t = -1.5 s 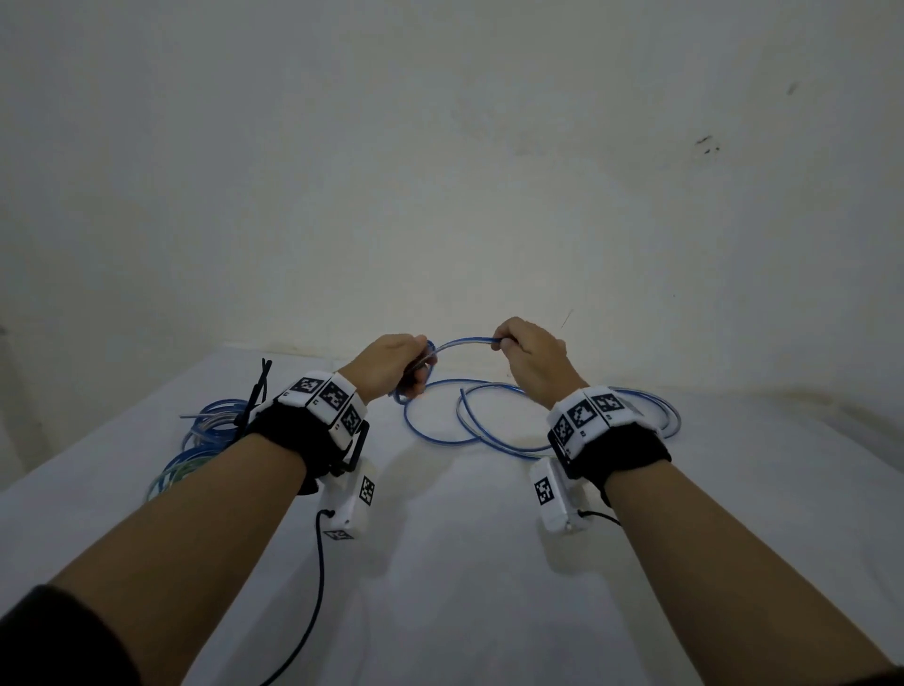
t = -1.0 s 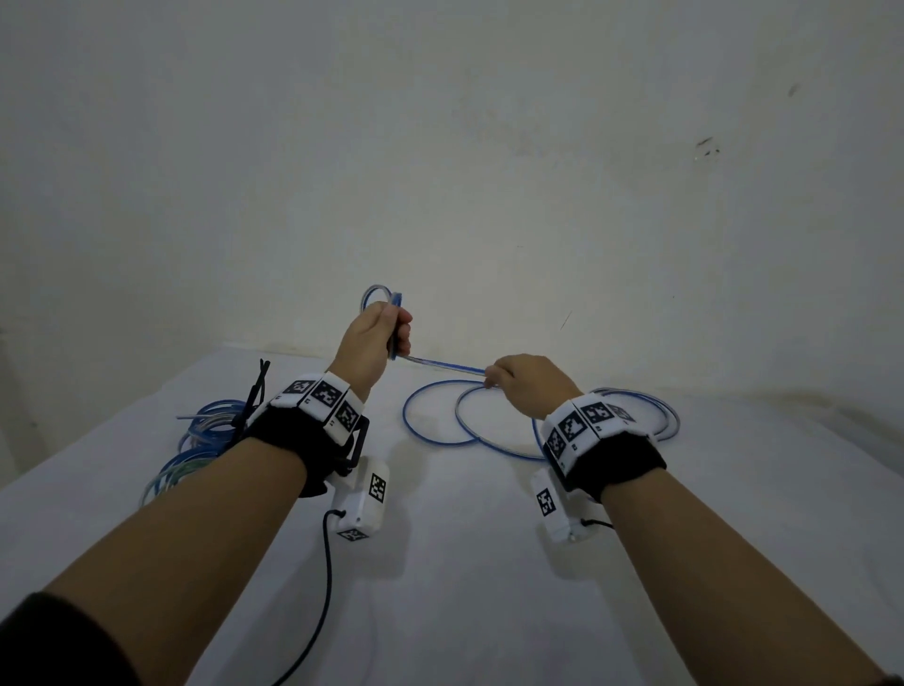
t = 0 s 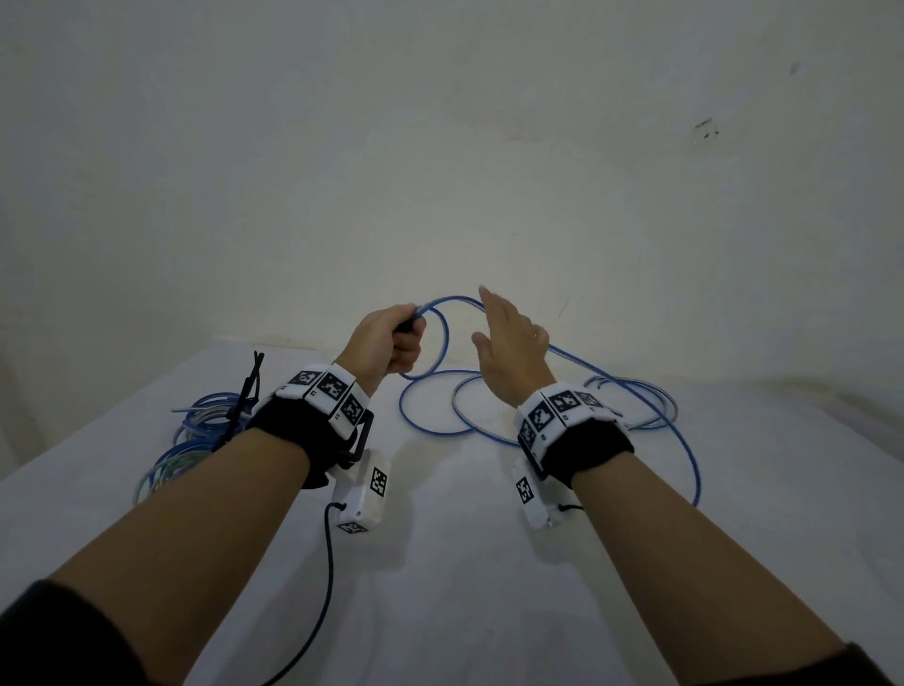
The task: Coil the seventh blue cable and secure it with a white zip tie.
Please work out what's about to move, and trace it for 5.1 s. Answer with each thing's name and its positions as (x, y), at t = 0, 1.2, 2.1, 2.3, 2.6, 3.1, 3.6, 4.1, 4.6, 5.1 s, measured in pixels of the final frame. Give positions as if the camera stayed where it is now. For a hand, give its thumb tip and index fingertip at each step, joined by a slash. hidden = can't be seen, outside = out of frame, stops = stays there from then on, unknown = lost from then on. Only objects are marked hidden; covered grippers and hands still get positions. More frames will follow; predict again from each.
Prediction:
blue cable (seventh): (449, 300) (433, 347) (438, 341) (439, 342) (449, 354) (475, 345) (470, 361) (469, 359) (470, 360) (490, 333)
left hand: (410, 305)/(417, 330) (416, 344)/(407, 363) (409, 315)/(402, 328) (403, 319)/(402, 332) (412, 338)/(406, 354) (436, 326)/(432, 345) (437, 347)/(432, 369) (427, 348)/(421, 360) (426, 353)/(417, 367) (441, 344)/(437, 382)
right hand: (480, 329)/(483, 288) (481, 358)/(479, 367) (483, 359)/(484, 364) (485, 360)/(486, 364) (497, 363)/(510, 363) (573, 353)/(560, 345) (557, 361)/(552, 362) (553, 363)/(552, 362) (562, 366)/(559, 361) (588, 333)/(576, 328)

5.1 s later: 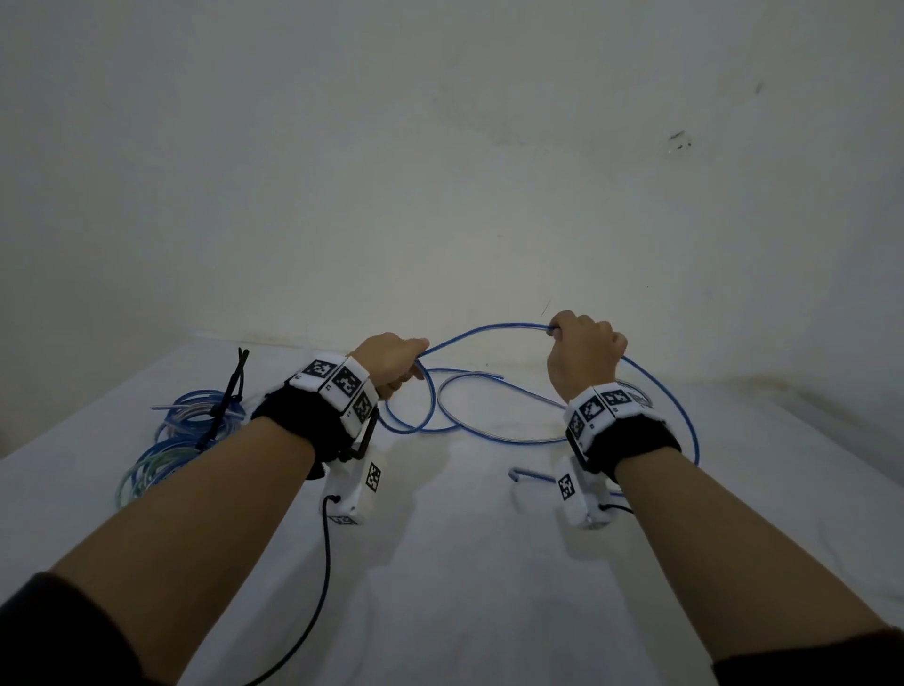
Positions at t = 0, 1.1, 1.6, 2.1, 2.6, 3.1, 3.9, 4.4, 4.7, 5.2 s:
blue cable (seventh): (473, 331) (451, 287) (452, 370) (475, 342) (482, 378) (476, 367) (468, 297) (464, 289) (460, 288) (489, 354)
left hand: (425, 342)/(421, 378) (389, 273)/(403, 283) (456, 306)/(463, 317) (472, 356)/(463, 365) (468, 367)/(461, 390) (441, 317)/(445, 344) (410, 268)/(433, 282) (432, 273)/(446, 287) (416, 288)/(429, 301) (477, 324)/(484, 344)
right hand: (568, 332)/(556, 327) (542, 375)/(545, 377) (494, 403)/(487, 399) (486, 399)/(489, 391) (510, 370)/(504, 374) (530, 361)/(533, 370) (589, 385)/(584, 374) (544, 380)/(539, 364) (522, 384)/(510, 376) (514, 332)/(503, 341)

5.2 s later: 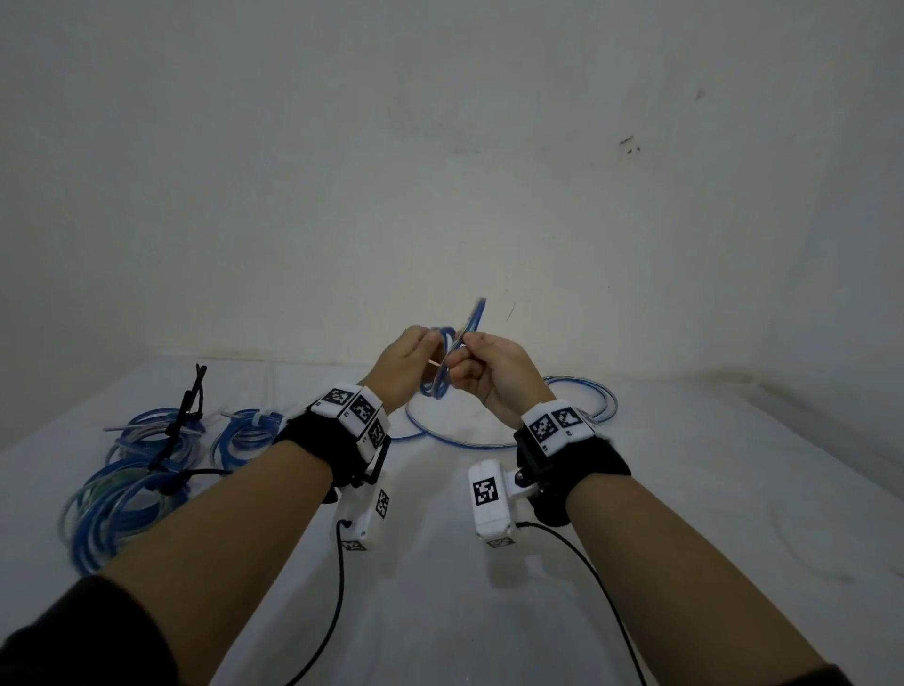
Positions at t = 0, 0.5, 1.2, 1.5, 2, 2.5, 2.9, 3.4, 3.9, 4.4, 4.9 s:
blue cable (seventh): (444, 359) (444, 376) (444, 389) (451, 394) (460, 365) (485, 335) (460, 362) (463, 366) (466, 386) (493, 396) (598, 405)
left hand: (432, 329)/(440, 349) (428, 332)/(436, 357) (436, 341)/(438, 369) (443, 337)/(447, 367) (434, 332)/(449, 348) (405, 354)/(418, 366) (429, 320)/(450, 330) (438, 320)/(443, 322) (458, 341)/(463, 356) (491, 345)/(487, 365) (603, 366)/(598, 384)
right hand: (467, 336)/(455, 345) (481, 368)/(476, 353) (486, 370)/(473, 356) (460, 345)/(454, 371) (487, 329)/(478, 354) (529, 318)/(510, 336) (495, 330)/(476, 352) (493, 330)/(470, 339) (478, 337)/(463, 354) (504, 345)/(501, 355) (620, 355)/(618, 366)

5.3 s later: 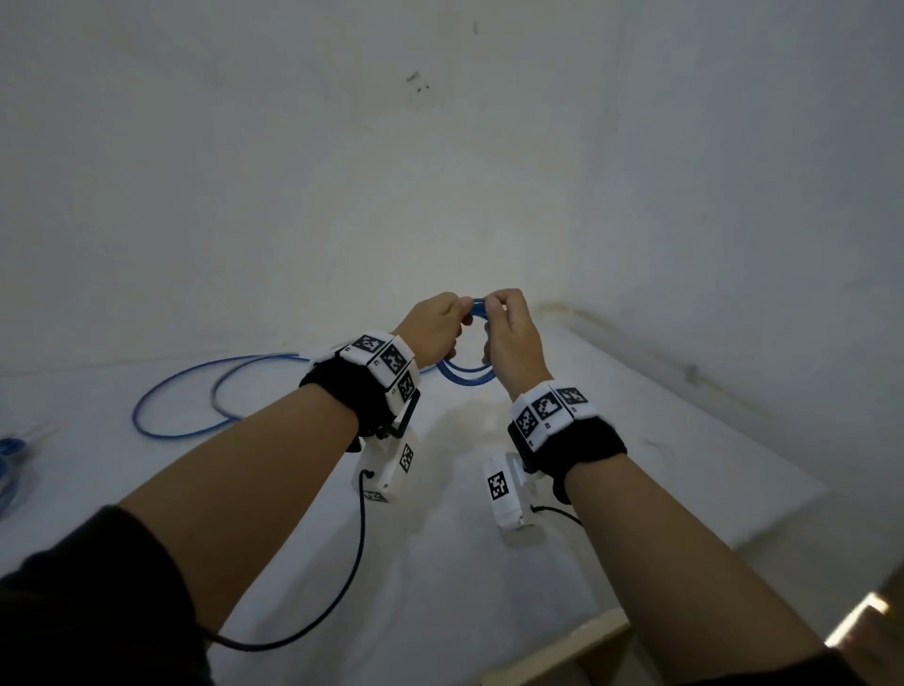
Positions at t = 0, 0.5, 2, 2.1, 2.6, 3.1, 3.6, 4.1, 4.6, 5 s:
blue cable (seventh): (470, 348) (547, 368) (310, 349) (285, 352) (207, 377) (175, 377) (167, 366) (172, 367) (178, 368) (187, 375)
white zip tie: hidden hidden (317, 305) (295, 297) (232, 290) (204, 290) (174, 310) (183, 310) (188, 311) (207, 328)
left hand: (466, 295)/(467, 324) (543, 326)/(544, 347) (289, 305)/(295, 327) (266, 308)/(270, 332) (184, 321)/(195, 354) (162, 321)/(169, 339) (154, 305)/(171, 307) (162, 306)/(181, 298) (175, 310)/(187, 304) (187, 323)/(197, 325)
right hand: (491, 298)/(483, 308) (584, 327)/(565, 333) (316, 325)/(315, 331) (295, 323)/(295, 327) (214, 323)/(209, 325) (189, 301)/(175, 316) (179, 300)/(176, 308) (194, 315)/(186, 327) (196, 312)/(190, 327) (206, 313)/(200, 309)

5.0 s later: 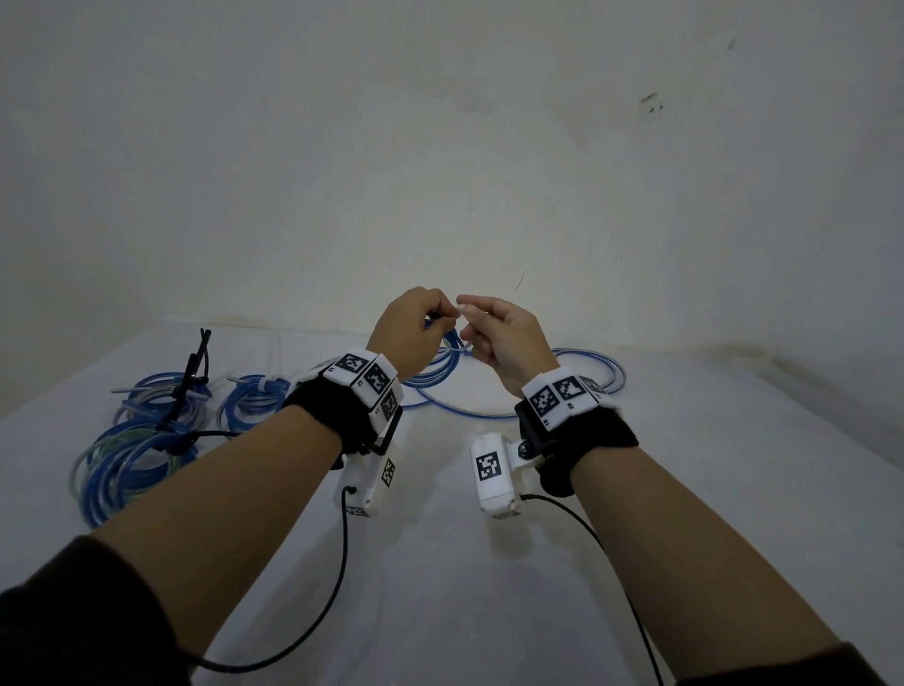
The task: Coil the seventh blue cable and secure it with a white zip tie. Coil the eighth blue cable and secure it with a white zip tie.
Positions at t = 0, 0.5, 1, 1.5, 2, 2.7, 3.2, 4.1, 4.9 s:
blue cable (seventh): (438, 359) (451, 373) (452, 382) (462, 385) (457, 379) (402, 329) (338, 330) hidden (269, 395)
white zip tie: (462, 322) (479, 334) (474, 336) (484, 338) (477, 327) (412, 280) (361, 279) hidden (293, 365)
blue cable (eighth): (494, 416) (494, 416) (494, 416) (494, 416) (494, 416) (494, 416) (494, 416) (466, 412) (519, 320)
left hand: (447, 315)/(453, 318) (463, 324)/(470, 328) (462, 326)/(473, 327) (474, 329)/(477, 339) (465, 320)/(467, 333) (379, 285)/(385, 269) (327, 299)/(332, 298) (389, 294)/(390, 301) (450, 358)/(456, 347)
right hand: (468, 309)/(460, 305) (483, 316)/(481, 319) (483, 312)/(481, 321) (490, 316)/(491, 324) (489, 294)/(489, 309) (418, 299)/(415, 305) (371, 308)/(364, 316) (423, 387)/(433, 389) (535, 321)/(523, 322)

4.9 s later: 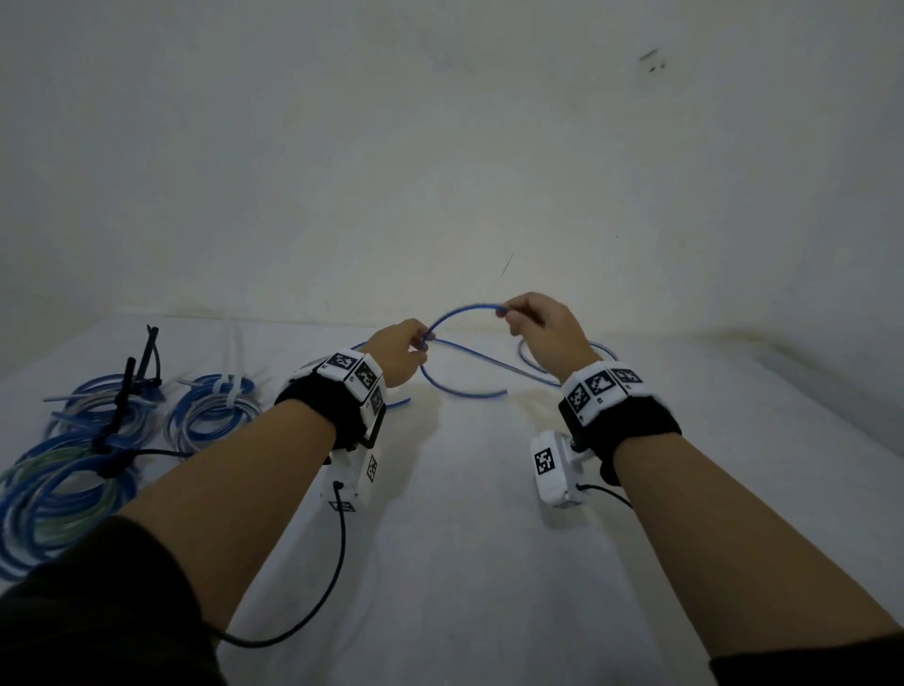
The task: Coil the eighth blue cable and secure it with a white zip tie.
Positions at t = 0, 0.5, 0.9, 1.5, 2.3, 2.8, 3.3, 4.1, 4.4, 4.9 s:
blue cable (eighth): (501, 307) (527, 241) (529, 245) (494, 204) (432, 336) (445, 311) (418, 265) (403, 253) (415, 256) (442, 253)
left hand: (422, 354)/(428, 341) (436, 334)/(435, 343) (416, 350)/(428, 351) (397, 273)/(421, 266) (426, 304)/(430, 325) (412, 294)/(405, 332) (380, 249)/(389, 269) (319, 228)/(338, 238) (307, 223)/(331, 238) (337, 230)/(362, 243)
right hand: (512, 312)/(499, 314) (572, 268)/(555, 253) (595, 271)/(593, 252) (571, 293)/(560, 288) (447, 337)/(451, 333) (480, 292)/(471, 303) (472, 322)/(464, 314) (523, 344)/(515, 340) (538, 357)/(523, 350) (549, 359)/(536, 360)

